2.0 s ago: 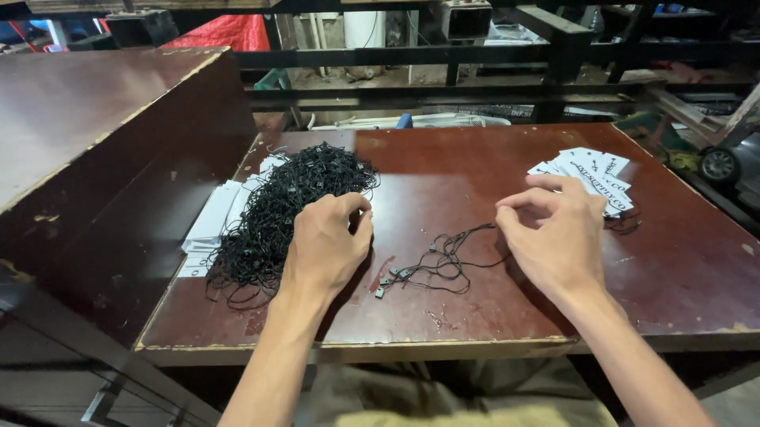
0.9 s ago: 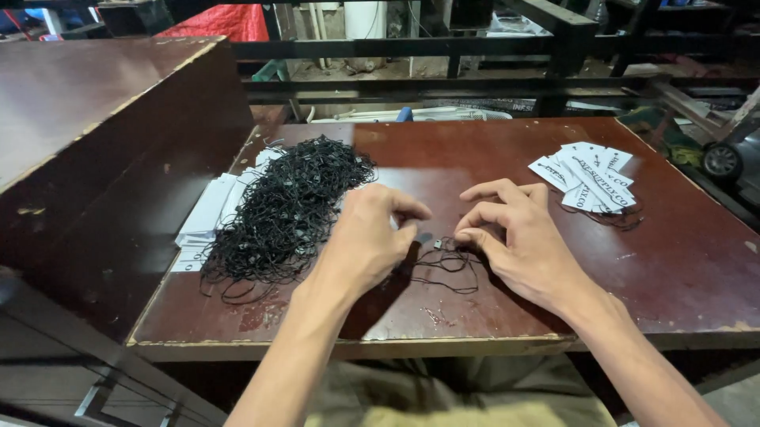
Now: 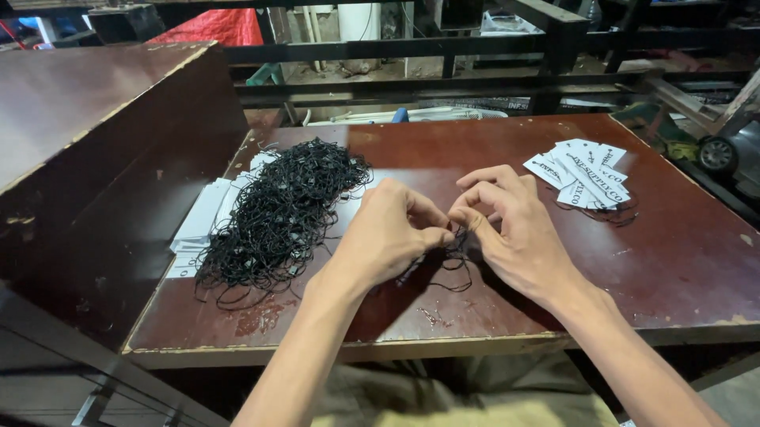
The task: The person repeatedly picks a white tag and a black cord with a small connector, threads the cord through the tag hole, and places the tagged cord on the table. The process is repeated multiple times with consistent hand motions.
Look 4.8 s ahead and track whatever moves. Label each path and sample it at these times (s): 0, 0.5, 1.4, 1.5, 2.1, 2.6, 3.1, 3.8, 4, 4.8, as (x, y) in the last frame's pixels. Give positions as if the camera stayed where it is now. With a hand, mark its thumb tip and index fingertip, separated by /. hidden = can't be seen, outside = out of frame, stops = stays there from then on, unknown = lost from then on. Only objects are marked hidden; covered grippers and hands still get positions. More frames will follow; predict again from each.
black cord with small connector: (455, 234) (438, 222) (441, 210) (444, 209) (427, 215) (409, 232) (414, 234) stops
white printed tag: hidden hidden hidden hidden hidden hidden hidden hidden (217, 179) (320, 183)
left hand: (442, 237)/(453, 234) (413, 212)/(423, 213) (426, 228)/(437, 224) (421, 237)/(432, 233) (369, 262)/(378, 258) (358, 246)/(371, 241) (209, 194)/(201, 178) (197, 208)/(191, 183) (182, 205)/(159, 149) (310, 200)/(323, 190)
right hand: (451, 208)/(460, 219) (451, 205)/(461, 209) (442, 196)/(438, 200) (454, 188)/(446, 192) (484, 175)/(491, 184) (489, 163)/(495, 162) (450, 201)/(451, 204) (458, 199)/(456, 201) (459, 200)/(459, 201) (452, 209)/(454, 202)

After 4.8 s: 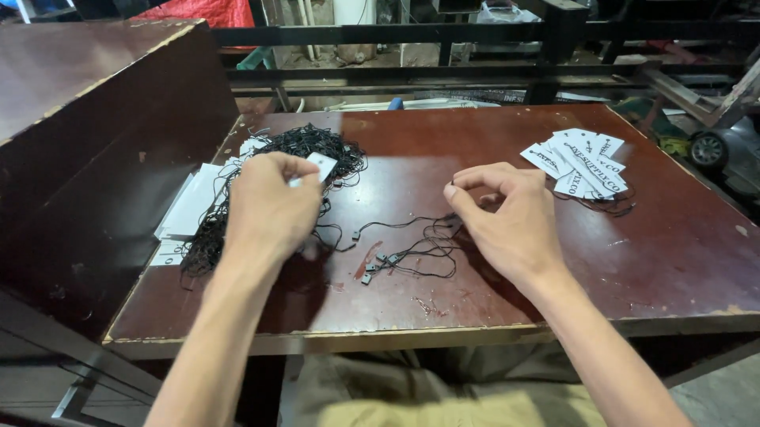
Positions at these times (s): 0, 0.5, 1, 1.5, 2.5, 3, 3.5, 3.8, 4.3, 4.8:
black cord with small connector: (411, 221) (408, 220) (417, 219) (440, 221) (438, 218) (446, 218) (447, 220) (439, 202) (443, 203) (438, 197)
white printed tag: (312, 171) (356, 191) (382, 211) (417, 211) (432, 199) (427, 223) (419, 240) (439, 239) (449, 243) (450, 240)
left hand: (302, 189)/(315, 178) (363, 215)/(344, 178) (381, 230)/(372, 202) (430, 227)/(420, 208) (430, 200)/(432, 193) (426, 193)/(429, 197) (429, 198)/(433, 203) (425, 194)/(435, 192) (436, 197)/(441, 196) (423, 200)/(427, 207)
right hand: (449, 198)/(451, 192) (434, 203)/(440, 200) (433, 208)/(436, 206) (433, 209)/(439, 209) (435, 197)/(445, 198) (437, 198)/(440, 204) (440, 195)/(432, 201) (437, 202)/(430, 204) (442, 197)/(441, 210) (445, 196)/(444, 217)

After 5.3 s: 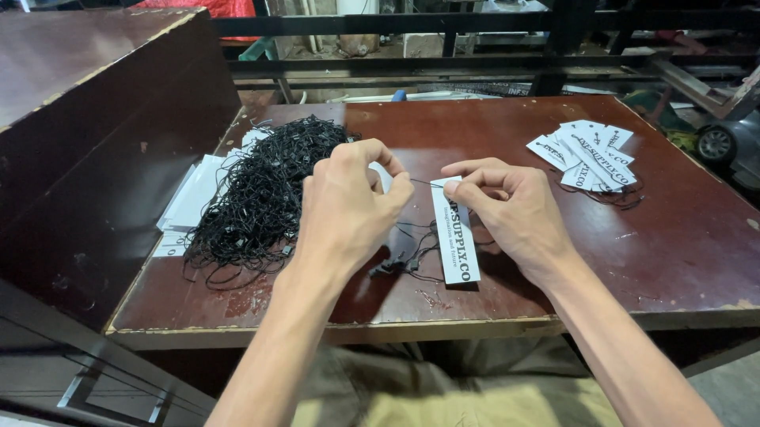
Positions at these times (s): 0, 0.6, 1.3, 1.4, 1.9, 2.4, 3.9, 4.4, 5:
black cord with small connector: (426, 183) (409, 182) (388, 180) (386, 179) (372, 177) (360, 179) (413, 182) (411, 167) (420, 179)
white printed tag: (455, 231) (461, 231) (462, 231) (462, 231) (461, 231) (455, 235) (415, 220) (417, 203) (427, 176)
left hand: (399, 184)/(404, 187) (369, 188)/(371, 189) (321, 183)/(325, 181) (313, 184)/(317, 181) (281, 179)/(282, 176) (257, 172)/(261, 167) (394, 176)/(396, 189) (394, 186)/(397, 196) (403, 217)/(405, 238)
right hand: (448, 189)/(448, 207) (452, 186)/(455, 208) (451, 189)/(452, 209) (451, 188)/(451, 209) (452, 188)/(452, 207) (448, 195)/(440, 198) (416, 194)/(406, 199) (428, 177)/(419, 179) (450, 154)/(445, 159)

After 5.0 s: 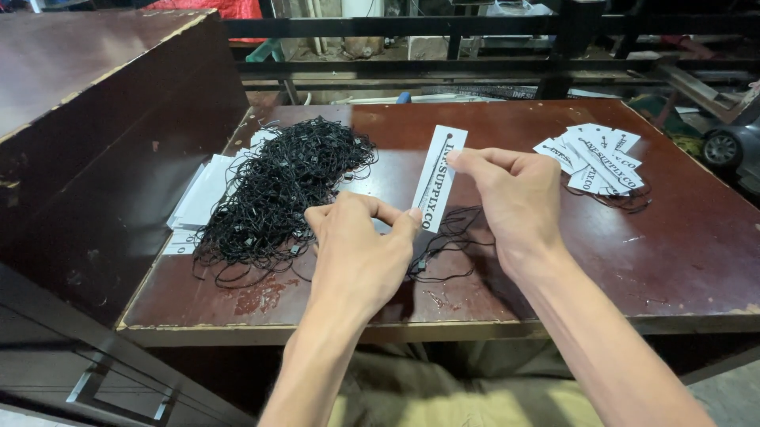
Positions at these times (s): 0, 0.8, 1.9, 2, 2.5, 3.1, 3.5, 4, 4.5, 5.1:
black cord with small connector: (429, 181) (430, 178) (404, 192) (403, 193) (408, 202) (400, 219) (403, 205) (399, 198) (385, 186) (379, 187)
white printed tag: (436, 179) (434, 173) (401, 169) (400, 172) (396, 176) (377, 202) (374, 193) (382, 176) (379, 177) (365, 181)
left hand: (411, 220)/(413, 241) (413, 224)/(415, 227) (401, 180)/(406, 205) (398, 172)/(397, 205) (371, 163)/(367, 185) (381, 195)/(379, 196) (385, 192)/(384, 195) (387, 181)/(391, 207) (366, 159)/(380, 167) (342, 158)/(361, 183)
right hand: (459, 157)/(454, 162) (435, 137)/(441, 158) (394, 206)/(389, 215) (395, 201)/(393, 220) (408, 212)/(397, 229) (391, 195)/(388, 228) (402, 189)/(393, 197) (394, 171)/(390, 182) (384, 190)/(383, 200) (393, 204)/(391, 215)

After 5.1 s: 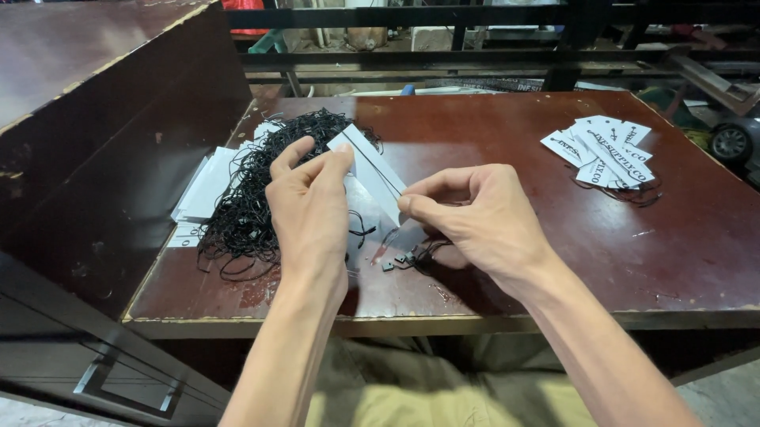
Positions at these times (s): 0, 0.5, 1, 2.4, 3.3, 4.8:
black cord with small connector: (385, 179) (380, 163) (391, 141) (440, 211) (486, 198) (609, 155)
white printed tag: (370, 173) (368, 160) (386, 146) (440, 209) (483, 193) (614, 153)
left hand: (347, 150)/(366, 175) (398, 170)/(387, 179) (402, 165)/(392, 179) (418, 157)/(420, 161) (380, 162)/(365, 162) (373, 180)/(356, 193)
right hand: (399, 196)/(397, 208) (403, 190)/(401, 197) (421, 164)/(413, 198) (426, 158)/(416, 178) (475, 161)/(466, 158) (636, 132)/(635, 134)

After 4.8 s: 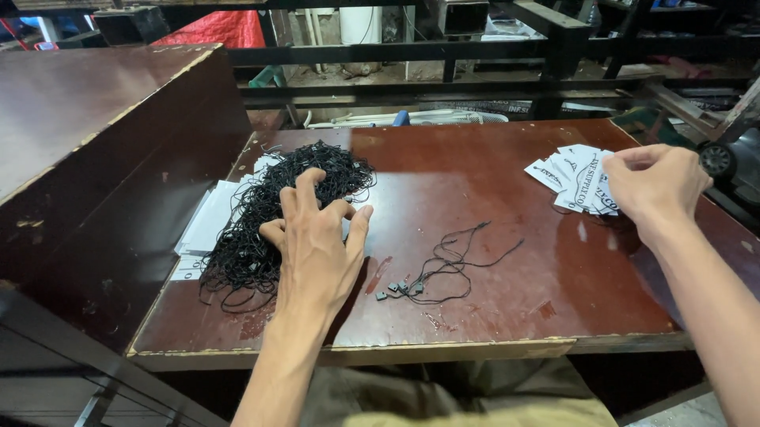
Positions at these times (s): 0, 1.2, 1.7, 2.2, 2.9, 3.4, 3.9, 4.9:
black cord with small connector: (441, 248) (444, 244) (441, 238) (435, 236) (438, 228) (439, 248) (436, 250) (433, 213)
left hand: (367, 211)/(351, 223) (357, 214)/(347, 220) (355, 212)/(352, 217) (436, 203)/(439, 202) (437, 189)/(426, 194) (406, 283)/(414, 278) (416, 273)/(408, 286) (415, 226)/(417, 243)
right hand: (613, 161)/(613, 162) (492, 212)/(491, 219) (485, 201)/(487, 213) (452, 192)/(459, 199) (439, 201)/(439, 212) (457, 222)/(467, 230) (450, 236)/(446, 241) (441, 192)/(440, 195)

